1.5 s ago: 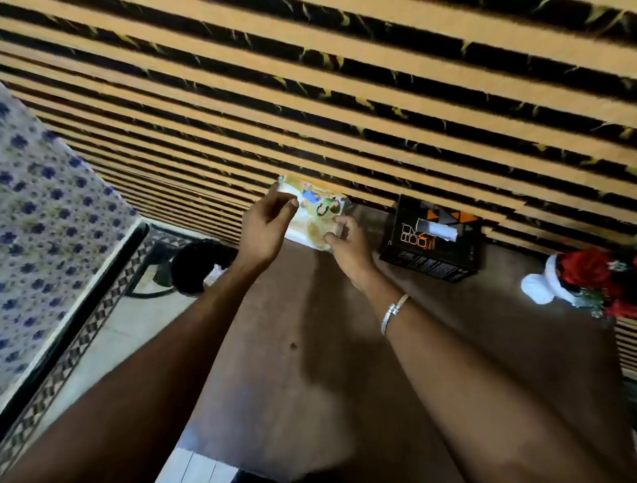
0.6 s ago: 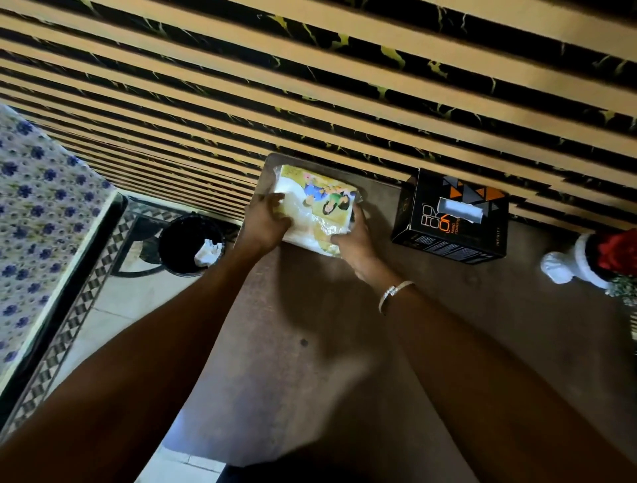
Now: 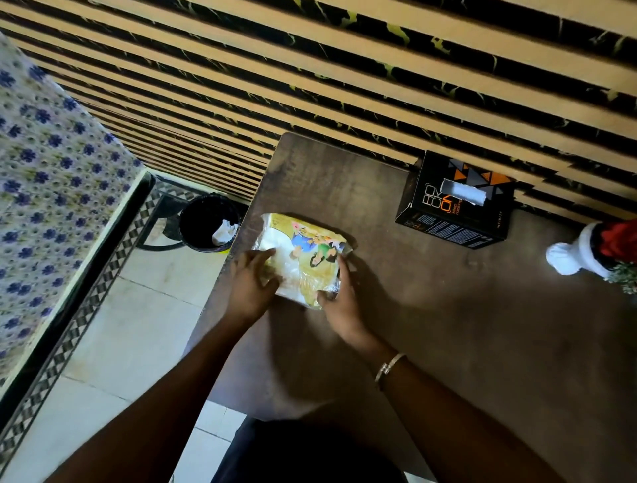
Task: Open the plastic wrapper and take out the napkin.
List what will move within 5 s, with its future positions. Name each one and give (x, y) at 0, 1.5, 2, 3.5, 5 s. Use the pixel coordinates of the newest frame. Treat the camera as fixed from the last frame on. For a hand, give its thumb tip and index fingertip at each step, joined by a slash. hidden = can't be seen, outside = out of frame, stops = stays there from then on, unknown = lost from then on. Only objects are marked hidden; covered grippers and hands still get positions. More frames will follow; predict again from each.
clear and yellow plastic wrapper: (301, 259) (298, 260) (290, 265) (287, 279) (288, 281)
stack of white napkins with orange border: (300, 259) (296, 260) (288, 263) (291, 269) (292, 271)
left hand: (280, 281)/(274, 254) (292, 271)/(284, 272) (270, 306)/(276, 296) (273, 339)/(278, 326) (262, 340)/(261, 317)
right hand: (314, 297)/(335, 257) (302, 275)/(298, 247) (300, 288)/(296, 246) (297, 316)/(298, 318) (296, 326)/(289, 315)

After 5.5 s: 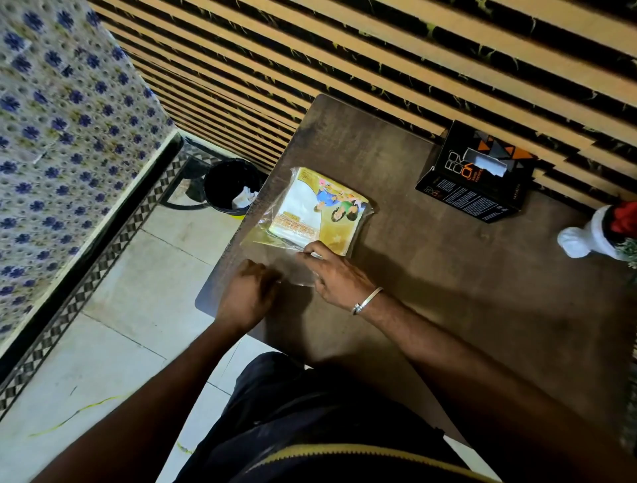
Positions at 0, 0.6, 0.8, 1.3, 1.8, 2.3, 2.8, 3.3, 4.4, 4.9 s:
clear and yellow plastic wrapper: (313, 221) (312, 217) (313, 219) (310, 226) (312, 226) (312, 221) (310, 230) (329, 222) (355, 220) (356, 177)
stack of white napkins with orange border: (317, 212) (316, 212) (316, 214) (313, 218) (315, 219) (313, 219) (311, 222) (327, 221) (308, 215) (234, 185)
left hand: (276, 283)/(282, 278) (283, 267)/(274, 244) (276, 267)/(279, 260) (266, 283)/(275, 277) (288, 289)/(297, 282) (300, 254)/(297, 246) (308, 240)/(304, 245) (322, 236)/(320, 226) (301, 225)/(294, 208) (228, 201)/(231, 192)
right hand: (321, 280)/(298, 256) (316, 269)/(302, 242) (320, 257)/(309, 244) (322, 257)/(312, 256) (328, 273)/(303, 256) (310, 253)/(306, 222) (311, 201)/(337, 180) (340, 205)/(348, 195) (389, 210)/(392, 205) (375, 190)/(386, 179)

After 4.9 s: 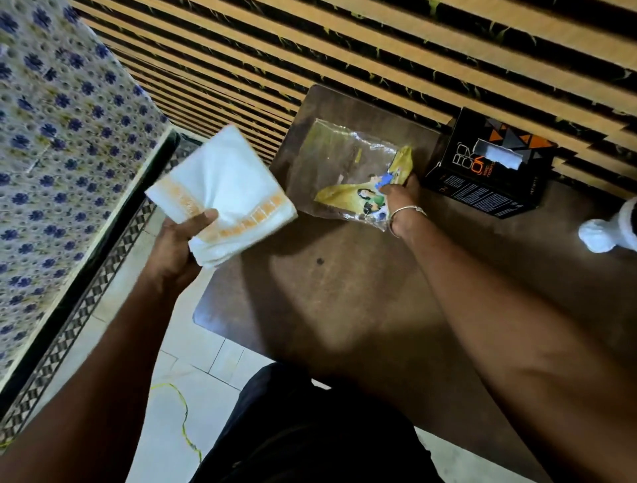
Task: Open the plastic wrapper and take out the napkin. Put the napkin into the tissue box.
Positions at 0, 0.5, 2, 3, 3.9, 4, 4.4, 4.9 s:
clear and yellow plastic wrapper: (356, 176) (347, 157) stops
stack of white napkins with orange border: (223, 196) (310, 262) (314, 259) (307, 256) stops
black tissue box with orange triangles: (491, 163) (491, 163) (491, 163) (491, 163) (493, 167) (496, 177) (504, 251) (489, 284)
left hand: (217, 216)/(221, 203) (297, 264)/(303, 246) (297, 298)/(266, 231) (365, 226)/(338, 185) (476, 188)/(467, 161) (476, 200)/(468, 169) (468, 296)/(453, 251) (449, 332)/(447, 287)
right hand: (377, 191)/(389, 178) (381, 204)/(396, 209) (331, 296)/(339, 271) (393, 245)/(427, 231) (508, 209)/(529, 195) (509, 221)/(529, 208) (517, 309)/(550, 286) (495, 342)/(537, 328)

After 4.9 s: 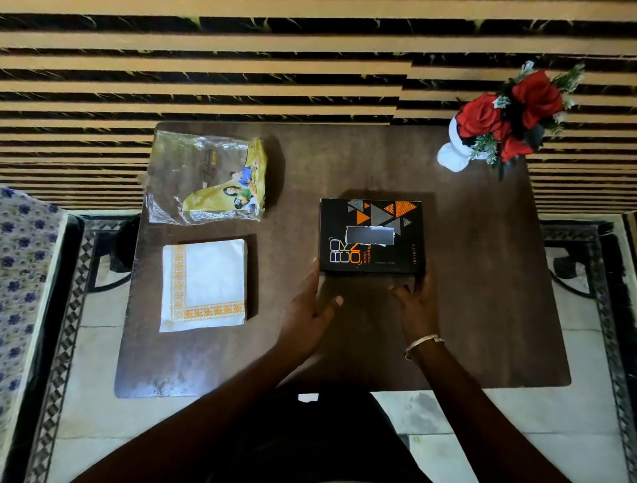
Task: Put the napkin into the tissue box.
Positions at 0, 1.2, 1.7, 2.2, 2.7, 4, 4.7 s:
left hand: (340, 295)/(321, 257) (286, 272)/(290, 277) (297, 267)/(307, 247) (325, 287)/(307, 278) (332, 281)/(291, 244) (201, 291)/(178, 286) (186, 296)/(190, 289)
right hand: (386, 285)/(420, 257) (341, 279)/(327, 200) (317, 250)/(312, 210) (318, 246)/(317, 211) (315, 236)/(330, 195) (331, 291)/(326, 206) (331, 291)/(326, 205)

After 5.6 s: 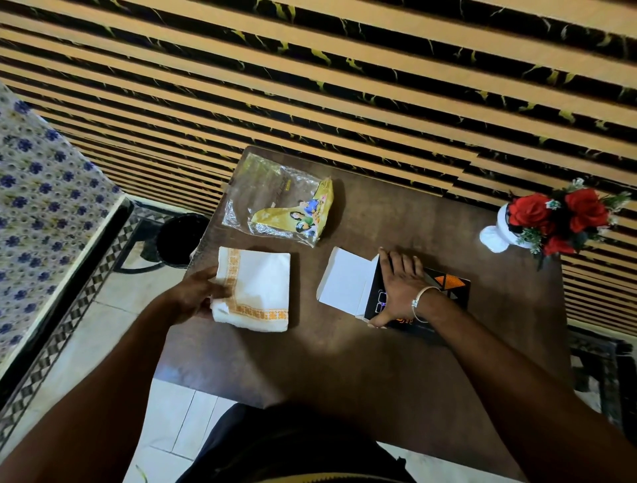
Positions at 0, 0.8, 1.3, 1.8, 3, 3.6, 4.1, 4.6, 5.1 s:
stack of white napkins with orange border: (253, 289) (253, 269) (334, 278) (327, 296) (349, 310) hidden hidden hidden hidden
black tissue box with orange triangles: (417, 296) (417, 296) (412, 304) (410, 311) (402, 321) (400, 327) stops
left hand: (230, 294)/(236, 276) (213, 273)/(226, 267) (305, 287)/(319, 285) (293, 294)/(305, 287) (345, 315)/(359, 306) (374, 318)/(372, 299) (342, 343)/(349, 319) (331, 340)/(343, 324) (340, 332)/(353, 320)
right hand: (370, 326)/(381, 249) (371, 326)/(380, 249) (369, 332)/(384, 252) (368, 341)/(378, 257) (356, 353)/(366, 269) (354, 363)/(362, 277) (347, 360)/(357, 279) stops

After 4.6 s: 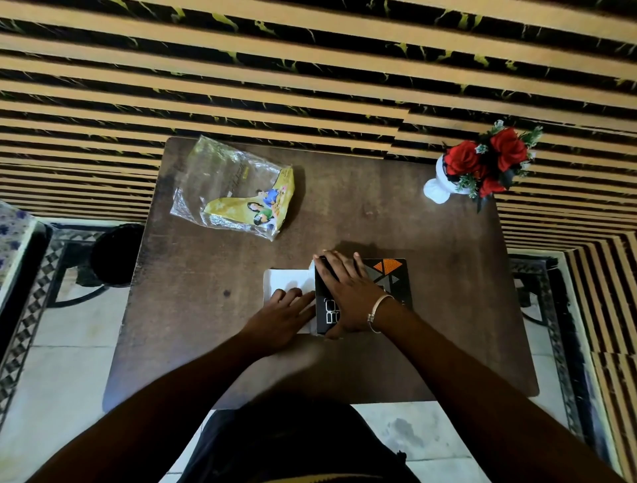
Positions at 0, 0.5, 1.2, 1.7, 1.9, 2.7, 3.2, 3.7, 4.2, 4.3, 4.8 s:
left hand: (304, 323)/(312, 305) (311, 313)/(322, 298) (310, 328)/(313, 312) (298, 340)/(306, 325) (306, 339)/(312, 319) (289, 299)/(287, 280) (273, 288)/(264, 280) (295, 277)/(296, 265) (312, 270)/(310, 260) (324, 270)/(319, 261) (328, 277)/(302, 263)
right hand: (324, 336)/(316, 257) (324, 335)/(317, 257) (326, 334)/(318, 255) (329, 332)/(318, 254) (329, 333)/(319, 254) (313, 338)/(303, 254) (309, 331)/(303, 275) (357, 263)/(372, 237) (390, 265)/(394, 267) (390, 265)/(394, 266) (398, 267)/(394, 266)

